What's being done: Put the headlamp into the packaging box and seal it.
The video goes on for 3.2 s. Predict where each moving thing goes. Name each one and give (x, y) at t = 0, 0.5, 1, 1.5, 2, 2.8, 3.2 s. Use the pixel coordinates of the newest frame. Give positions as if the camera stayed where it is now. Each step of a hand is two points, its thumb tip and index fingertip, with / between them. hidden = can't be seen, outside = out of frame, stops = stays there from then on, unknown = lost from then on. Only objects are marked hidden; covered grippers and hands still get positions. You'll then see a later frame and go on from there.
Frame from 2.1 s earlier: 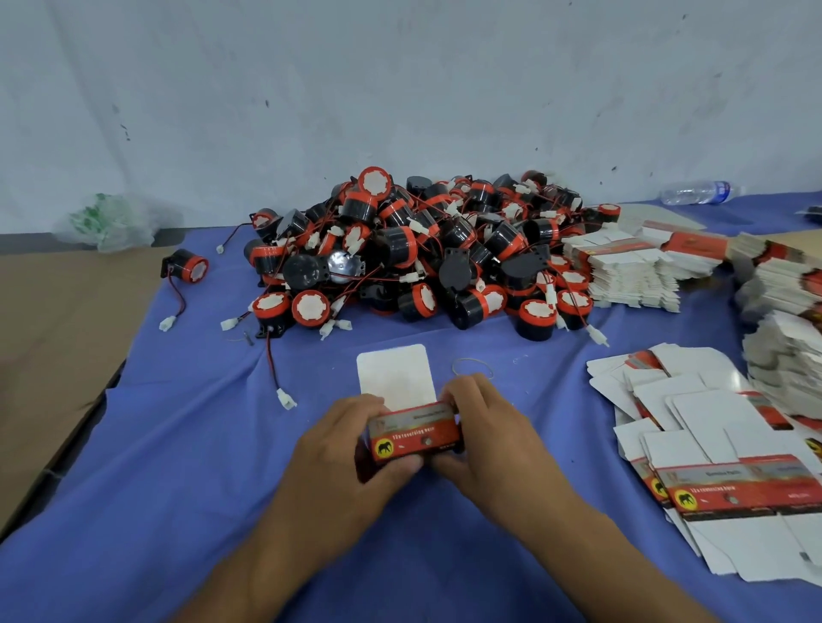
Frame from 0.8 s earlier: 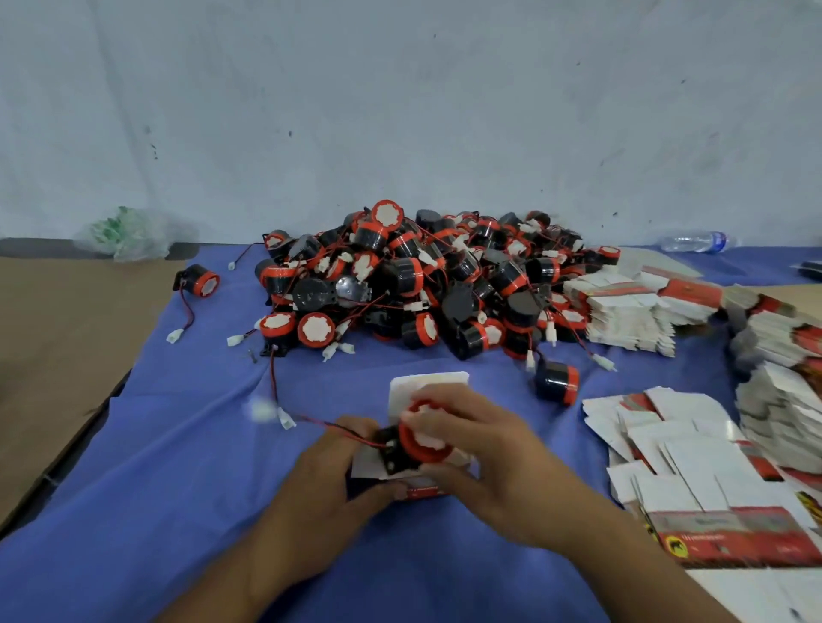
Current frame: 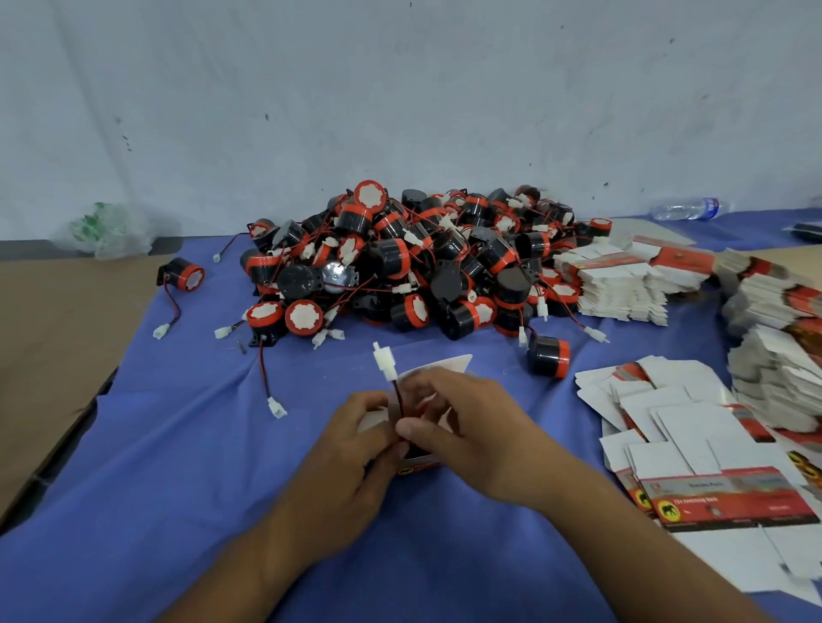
red and white packaging box: (416, 450) (416, 449) (410, 451) (410, 433) (425, 433) (420, 435) (418, 448)
left hand: (402, 437)/(422, 427) (395, 434)/(417, 410) (404, 437)/(410, 424) (408, 461)/(373, 401) (407, 438)/(412, 426) (409, 462)/(406, 421) (393, 439)/(406, 411)
right hand: (400, 417)/(396, 398) (426, 400)/(409, 388) (412, 417)/(397, 417) (399, 442)/(398, 467) (486, 378)/(471, 383) (428, 453)/(412, 406) (428, 437)/(407, 411)

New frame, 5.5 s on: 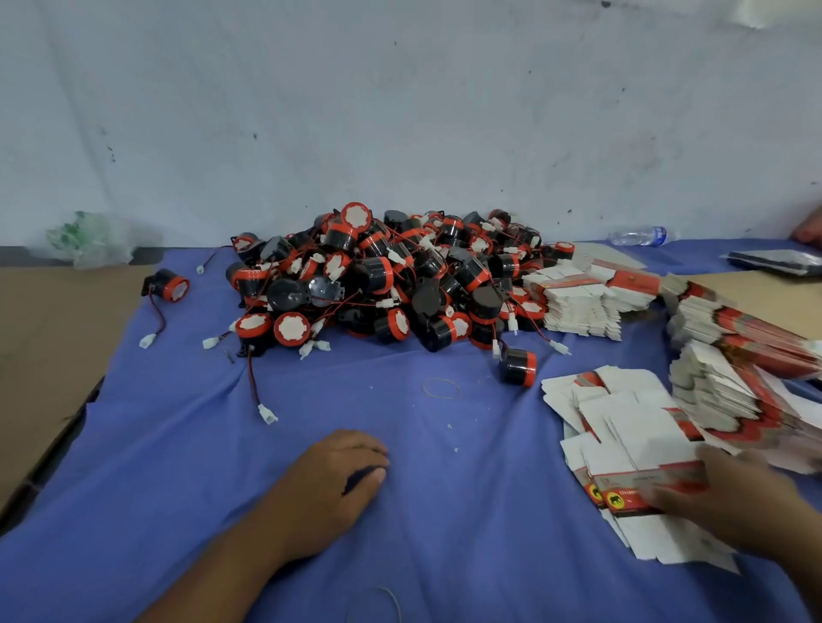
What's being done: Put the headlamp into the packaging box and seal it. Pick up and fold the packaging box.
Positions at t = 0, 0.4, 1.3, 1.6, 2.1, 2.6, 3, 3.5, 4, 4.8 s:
red and white packaging box: (674, 486) (684, 465) (658, 430) (510, 303) (356, 389) (353, 405) (370, 388) (358, 400) (359, 392) (380, 403)
left hand: (382, 470)/(392, 461) (382, 464)/(392, 458) (382, 460)/(391, 456) (375, 427)/(379, 399) (343, 406)/(363, 381) (363, 435)/(353, 382) (402, 469)/(348, 352) (390, 457)/(339, 430) (342, 418)/(314, 443) (310, 401)/(338, 359)
right hand: (623, 463)/(670, 435) (690, 485)/(708, 473) (601, 459)/(596, 454) (562, 342)/(540, 330) (342, 434)/(363, 371) (365, 434)/(371, 353) (355, 410)/(353, 370) (378, 396)/(376, 376) (380, 401)/(389, 359) (376, 449)/(384, 413)

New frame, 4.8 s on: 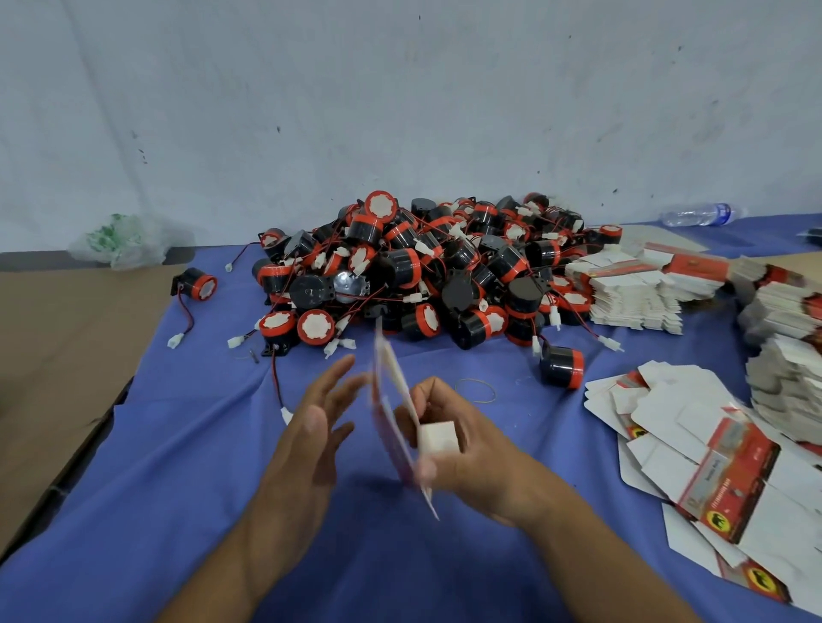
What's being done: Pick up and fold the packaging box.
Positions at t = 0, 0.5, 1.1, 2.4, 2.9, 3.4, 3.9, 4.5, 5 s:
red and white packaging box: (402, 426) (395, 448) (369, 475) (394, 404) (376, 426) (385, 418) (388, 420) (380, 417) (383, 413)
left hand: (323, 418)/(359, 364) (371, 471)/(386, 405) (354, 431)/(365, 405) (428, 466)/(372, 366) (398, 454)/(365, 373) (398, 455)/(359, 368) (399, 447)/(362, 367) (415, 447)/(357, 364) (402, 452)/(346, 368)
right hand: (400, 475)/(411, 425) (415, 428)/(428, 403) (379, 441)/(374, 423) (406, 398)/(410, 388) (386, 410)/(398, 419) (366, 426)/(369, 381) (377, 408)/(379, 346) (388, 402)/(389, 344) (386, 409)/(373, 358)

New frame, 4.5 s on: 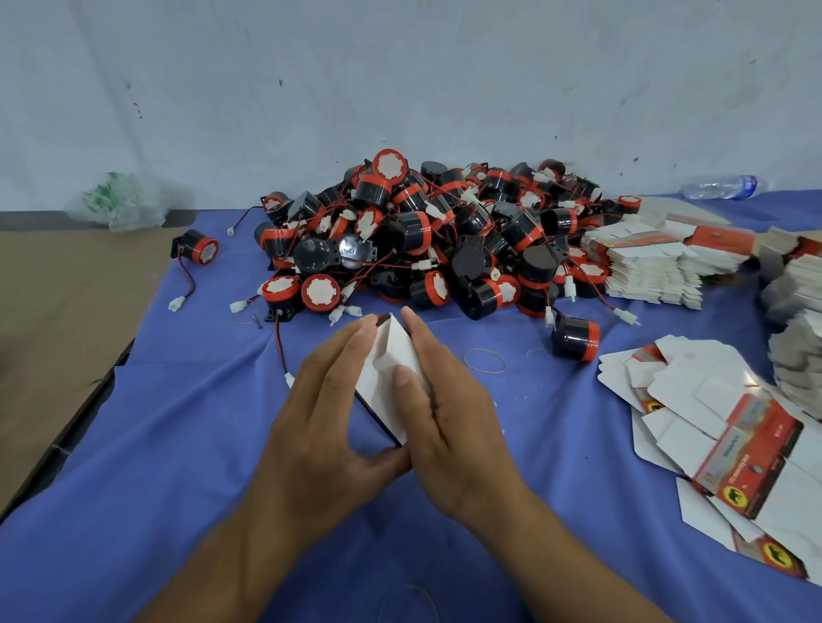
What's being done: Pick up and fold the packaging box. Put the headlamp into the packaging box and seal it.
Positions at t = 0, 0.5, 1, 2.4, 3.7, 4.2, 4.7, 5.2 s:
black and red headlamp with wire: (575, 339) (575, 339) (575, 339) (574, 338) (413, 400) (412, 393) (416, 401) (421, 410)
red and white packaging box: (389, 382) (392, 378) (396, 410) (410, 400) (400, 416) (391, 413) (424, 373) (412, 425)
left hand: (426, 414)/(366, 326) (411, 419)/(354, 330) (383, 433)/(384, 355) (394, 443)/(389, 399) (398, 444)/(391, 392) (393, 429)/(396, 387) (413, 440)/(420, 400) (406, 440)/(407, 385)
right hand: (399, 366)/(399, 307) (396, 373)/(383, 319) (392, 445)/(389, 335) (543, 353)/(583, 339) (423, 397)/(393, 376) (414, 405)/(409, 394) (365, 406)/(344, 395) (419, 376)/(402, 346)

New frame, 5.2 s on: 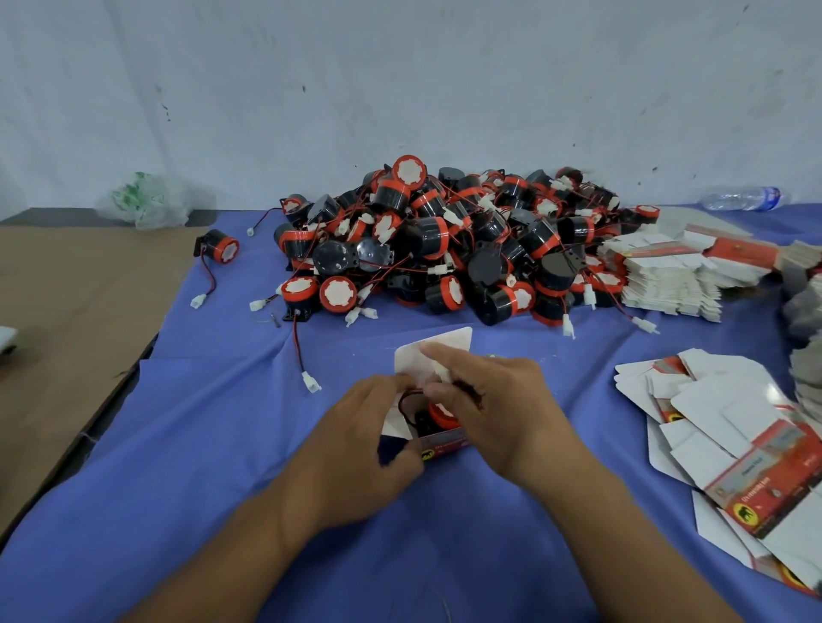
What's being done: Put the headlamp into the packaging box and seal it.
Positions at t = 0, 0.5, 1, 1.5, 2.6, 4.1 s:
black and red headlamp with wire: (438, 412) (435, 413) (425, 391) (434, 381) (420, 406) hidden
red and white packaging box: (428, 426) (426, 427) (414, 410) (425, 389) (419, 402) (410, 409)
left hand: (422, 441)/(423, 387) (428, 436)/(409, 418) (407, 409)/(392, 405) (418, 406)/(383, 374) (396, 395)/(377, 346) (405, 417)/(408, 387)
right hand: (435, 379)/(420, 348) (437, 382)/(462, 403) (415, 408)/(409, 430) (409, 422)/(399, 409) (434, 390)/(448, 345) (422, 417)/(408, 375)

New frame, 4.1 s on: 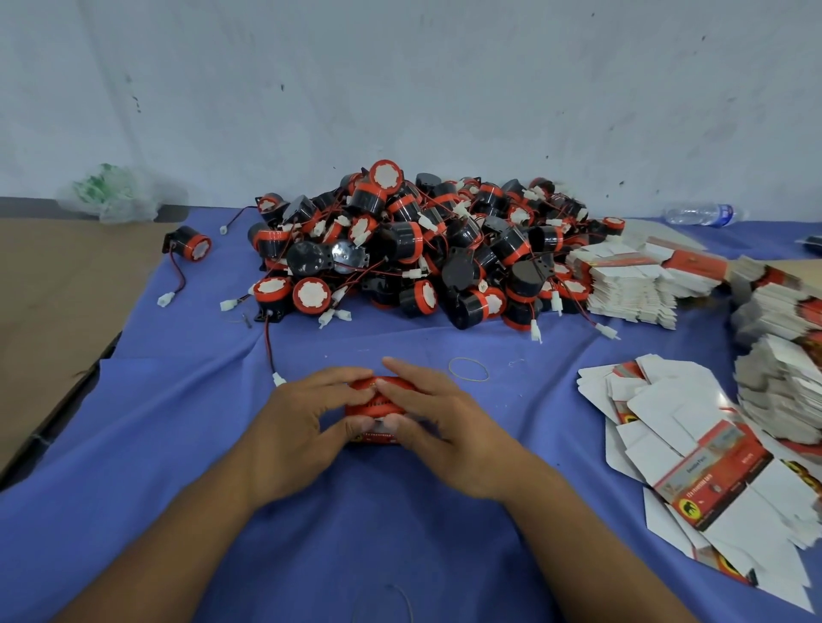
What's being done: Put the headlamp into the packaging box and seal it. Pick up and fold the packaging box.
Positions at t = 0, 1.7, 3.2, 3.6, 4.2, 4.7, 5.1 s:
red and white packaging box: (713, 471) (747, 485) (380, 365) (340, 380) (360, 408) (389, 434) (395, 439)
left hand: (373, 418)/(378, 389) (368, 424)/(376, 436) (411, 434)/(351, 318) (378, 524)/(395, 453) (385, 433)/(379, 410) (353, 388)/(379, 353) (382, 410)/(379, 407)
right hand: (390, 418)/(378, 377) (664, 475)/(706, 400) (410, 368)/(358, 366) (320, 485)/(346, 346) (343, 497)/(374, 383) (376, 431)/(384, 368) (386, 407)/(382, 379)

